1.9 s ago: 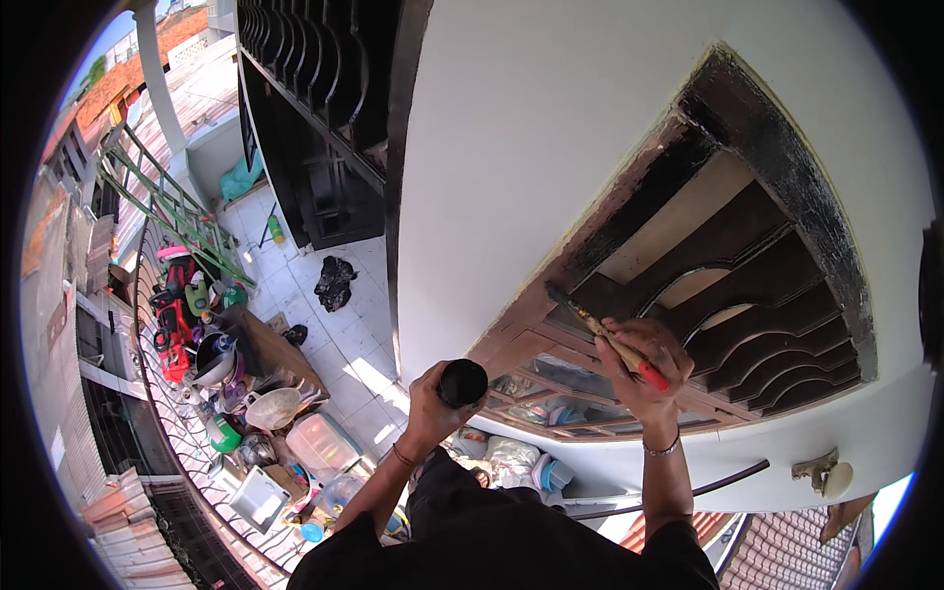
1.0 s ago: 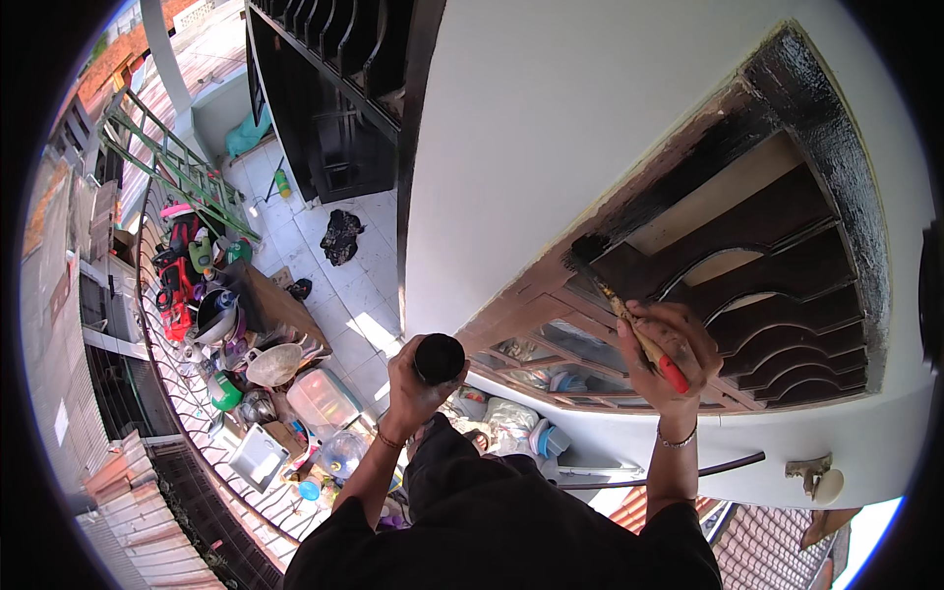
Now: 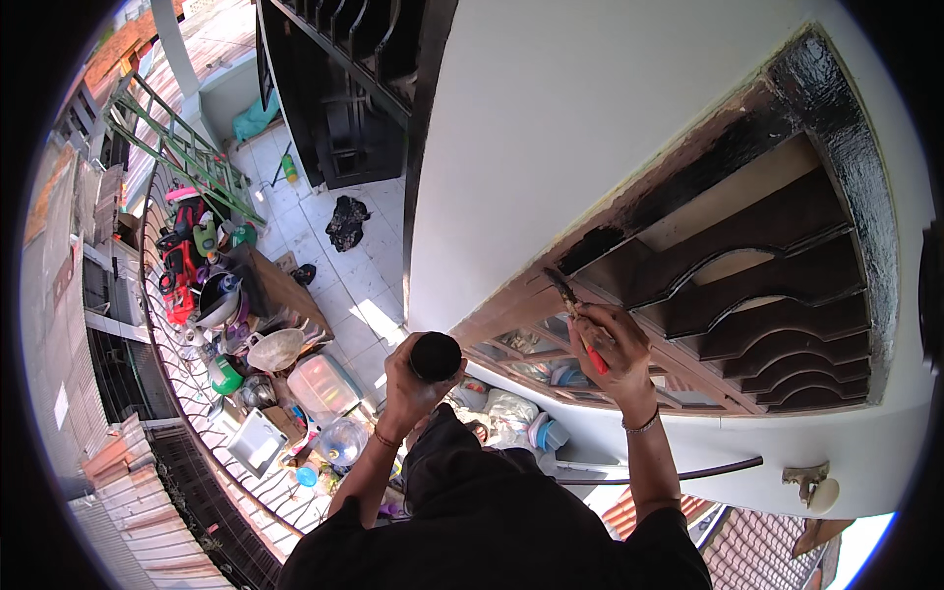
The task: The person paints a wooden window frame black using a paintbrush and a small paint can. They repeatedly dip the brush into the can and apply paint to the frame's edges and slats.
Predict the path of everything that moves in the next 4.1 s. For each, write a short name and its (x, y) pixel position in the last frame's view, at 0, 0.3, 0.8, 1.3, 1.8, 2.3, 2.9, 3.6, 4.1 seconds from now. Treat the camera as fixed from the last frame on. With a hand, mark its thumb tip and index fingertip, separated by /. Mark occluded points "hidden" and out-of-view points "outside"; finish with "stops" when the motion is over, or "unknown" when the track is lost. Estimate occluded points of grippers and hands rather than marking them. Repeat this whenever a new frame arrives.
paintbrush with red-tipped wooden handle: (578, 319) (586, 326) (576, 316) (616, 304) (657, 288) (609, 295) (652, 291) (601, 315) (576, 318)
right hand: (578, 326)/(582, 323) (584, 327)/(590, 326) (576, 320)/(579, 319) (608, 309)/(613, 308) (648, 286)/(658, 289) (608, 302)/(613, 303) (641, 300)/(657, 304) (608, 318)/(617, 322) (580, 318)/(589, 321)

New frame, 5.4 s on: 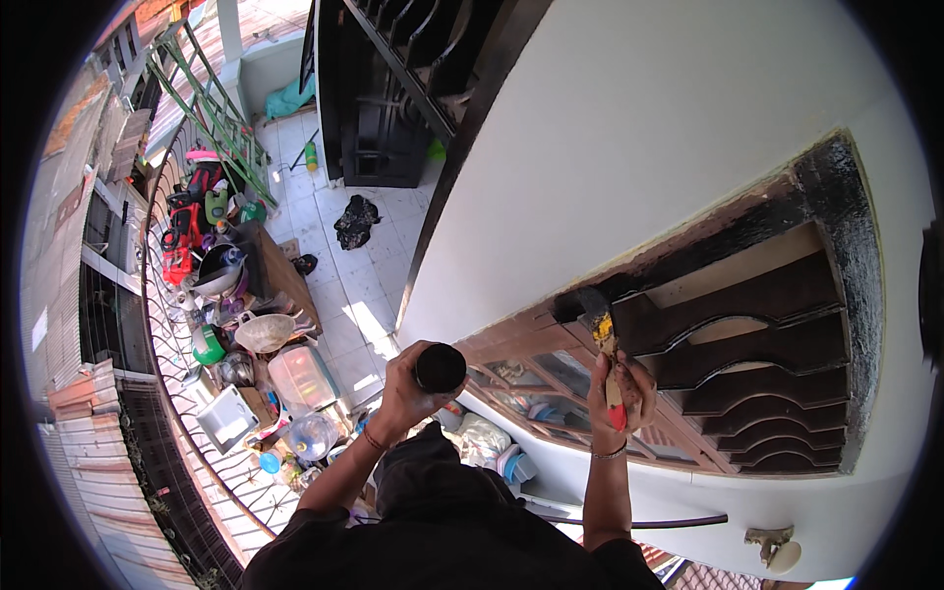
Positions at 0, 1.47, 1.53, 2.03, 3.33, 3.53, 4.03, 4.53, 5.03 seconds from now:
paintbrush with red-tipped wooden handle: (608, 354) (580, 374) (579, 374) (585, 346) (605, 346) (586, 353) (597, 347) (615, 341) (613, 361)
right hand: (591, 359)/(608, 368) (573, 381)/(591, 390) (568, 380)/(590, 390) (578, 339)/(596, 358) (613, 341)/(611, 363) (604, 344)/(606, 363) (615, 341)/(616, 361) (623, 341)/(627, 359) (617, 371)/(628, 369)

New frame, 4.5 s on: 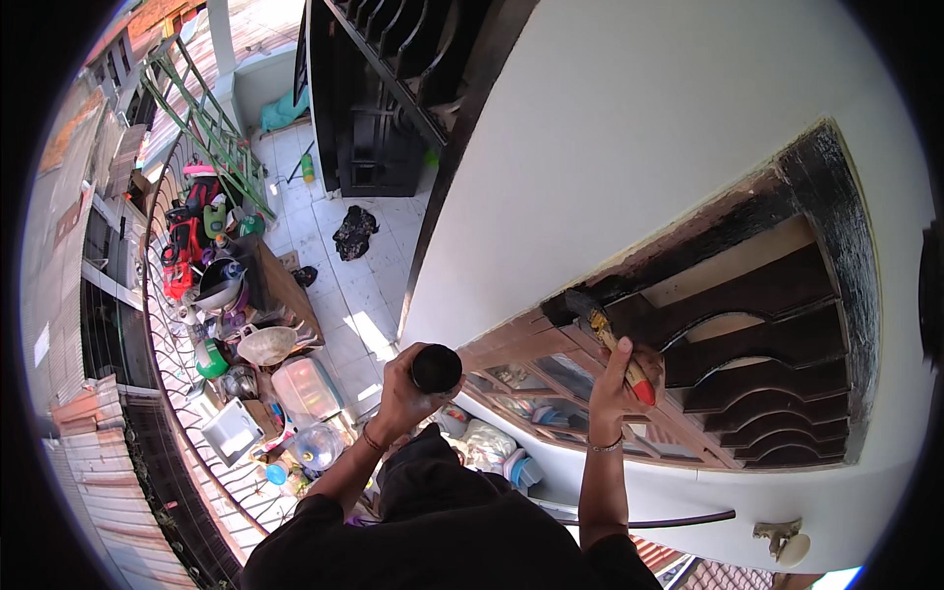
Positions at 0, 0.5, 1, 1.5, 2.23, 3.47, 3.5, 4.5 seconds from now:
paintbrush with red-tipped wooden handle: (611, 342) (609, 362) (588, 354) (606, 344) (628, 339) (607, 355) (610, 359) (581, 361)
right hand: (618, 342)/(624, 359) (614, 371)/(625, 369) (590, 361)/(605, 362) (610, 350)/(622, 356) (630, 345)/(643, 352) (612, 369)/(620, 365) (615, 373)/(622, 370) (582, 387)/(577, 371)

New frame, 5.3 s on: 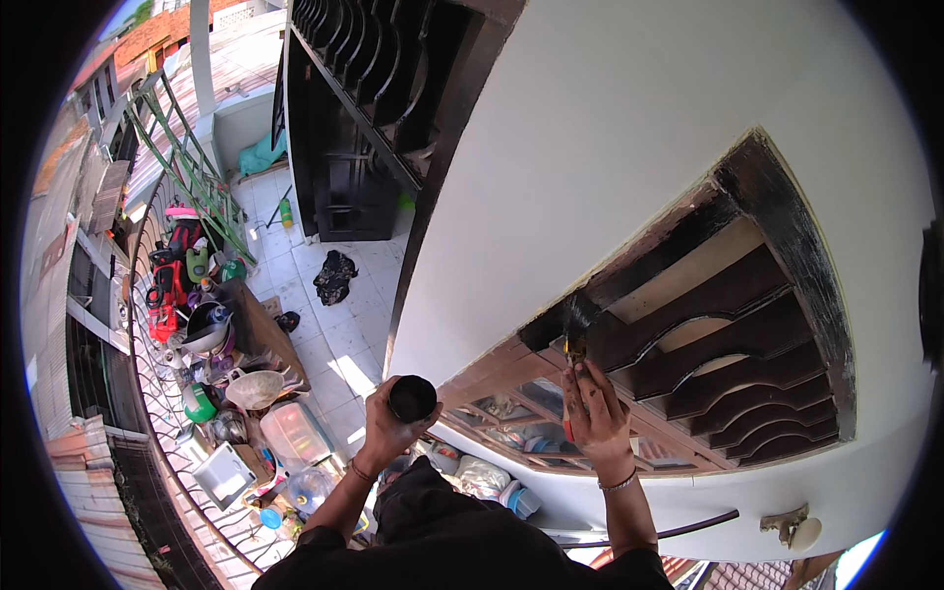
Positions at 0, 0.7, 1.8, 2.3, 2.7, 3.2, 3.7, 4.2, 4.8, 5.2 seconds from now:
paintbrush with red-tipped wooden handle: (575, 357) (560, 371) (608, 335) (656, 301) (614, 316) (596, 367) (649, 312) (701, 271) (640, 305) (674, 330)
left hand: (438, 406)/(421, 391) (441, 403)/(423, 390) (450, 407)/(431, 394) (457, 409)/(439, 395) (446, 408)/(428, 394) (442, 406)/(424, 392) (448, 403)/(429, 390) (445, 399)/(427, 387) (447, 400)/(429, 387) (454, 399)/(436, 383)
right hand: (576, 384)/(570, 374) (568, 390)/(561, 379) (606, 351)/(617, 336) (652, 314)/(665, 312) (615, 317)/(617, 321) (601, 366)/(610, 368) (641, 299)/(669, 300) (686, 251)/(711, 257) (617, 340)/(632, 356) (654, 344)/(674, 348)

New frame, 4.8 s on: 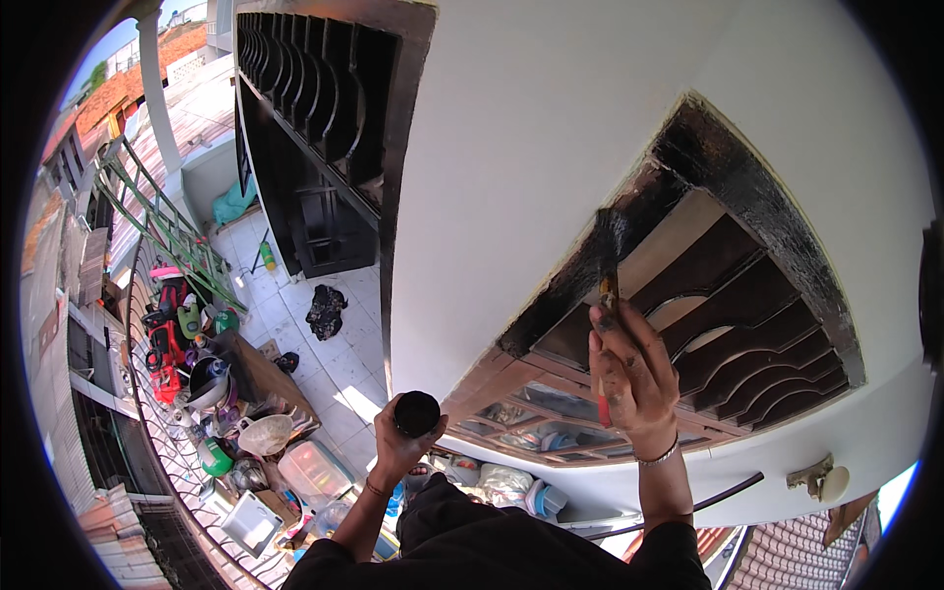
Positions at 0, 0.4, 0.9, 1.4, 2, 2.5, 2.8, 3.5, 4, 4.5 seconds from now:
small black paint can: (416, 414) (420, 411) (416, 417) (421, 422) (429, 417) (448, 415) (454, 421) (520, 398) (553, 420) (580, 436)
paintbrush with red-tipped wooden handle: (609, 302) (646, 323) (520, 401) (579, 366) (687, 315) (757, 302) (628, 286) (583, 424) (637, 449) (668, 446)
left hand: (444, 418)/(425, 409) (450, 416)/(431, 404) (445, 420)/(426, 409) (452, 425)/(431, 414) (459, 423)/(441, 411) (477, 425)/(458, 408) (483, 430)/(463, 413) (542, 415)/(521, 385) (567, 430)/(562, 395) (584, 446)/(589, 413)
right hand: (591, 340)/(607, 356) (630, 339)/(646, 342) (522, 428)/(521, 424) (565, 395)/(571, 400) (664, 335)/(693, 353) (735, 324)/(755, 334) (622, 327)/(623, 332) (581, 456)/(614, 460) (664, 446)/(673, 452) (691, 433)/(703, 436)

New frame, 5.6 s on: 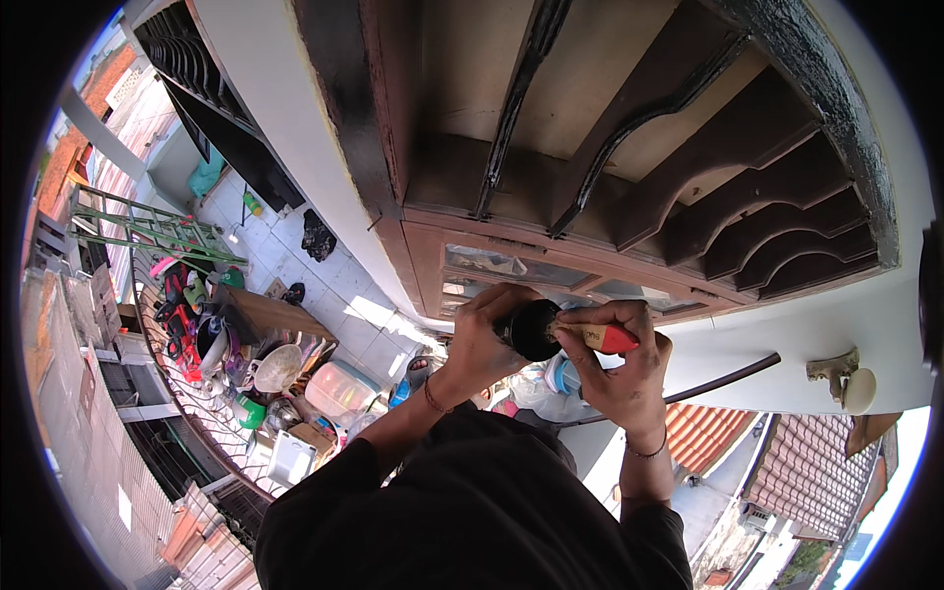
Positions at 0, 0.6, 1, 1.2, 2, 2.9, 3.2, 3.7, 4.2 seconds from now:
small black paint can: (531, 329) (514, 310) (474, 308) (448, 301) (369, 281) (363, 284) (363, 284) (351, 280) (352, 277)
paintbrush with red-tipped wooden handle: (581, 333) (601, 327) (550, 326) (529, 297) (436, 170) (428, 122) (420, 179) (420, 131) (432, 61)
left hand: (550, 340)/(537, 296) (522, 332)/(510, 283) (481, 327)/(466, 278) (461, 318)/(442, 273) (392, 290)/(366, 264) (383, 301)/(358, 263) (379, 300)/(358, 264) (373, 283)/(351, 268) (374, 280)/(353, 266)
right hand: (562, 335)/(597, 313) (596, 333)/(641, 329) (553, 328)/(593, 314) (547, 295)/(582, 276) (443, 186)/(499, 186) (437, 134)/(478, 135) (430, 182)/(464, 185) (422, 134)/(488, 140) (434, 73)/(520, 81)

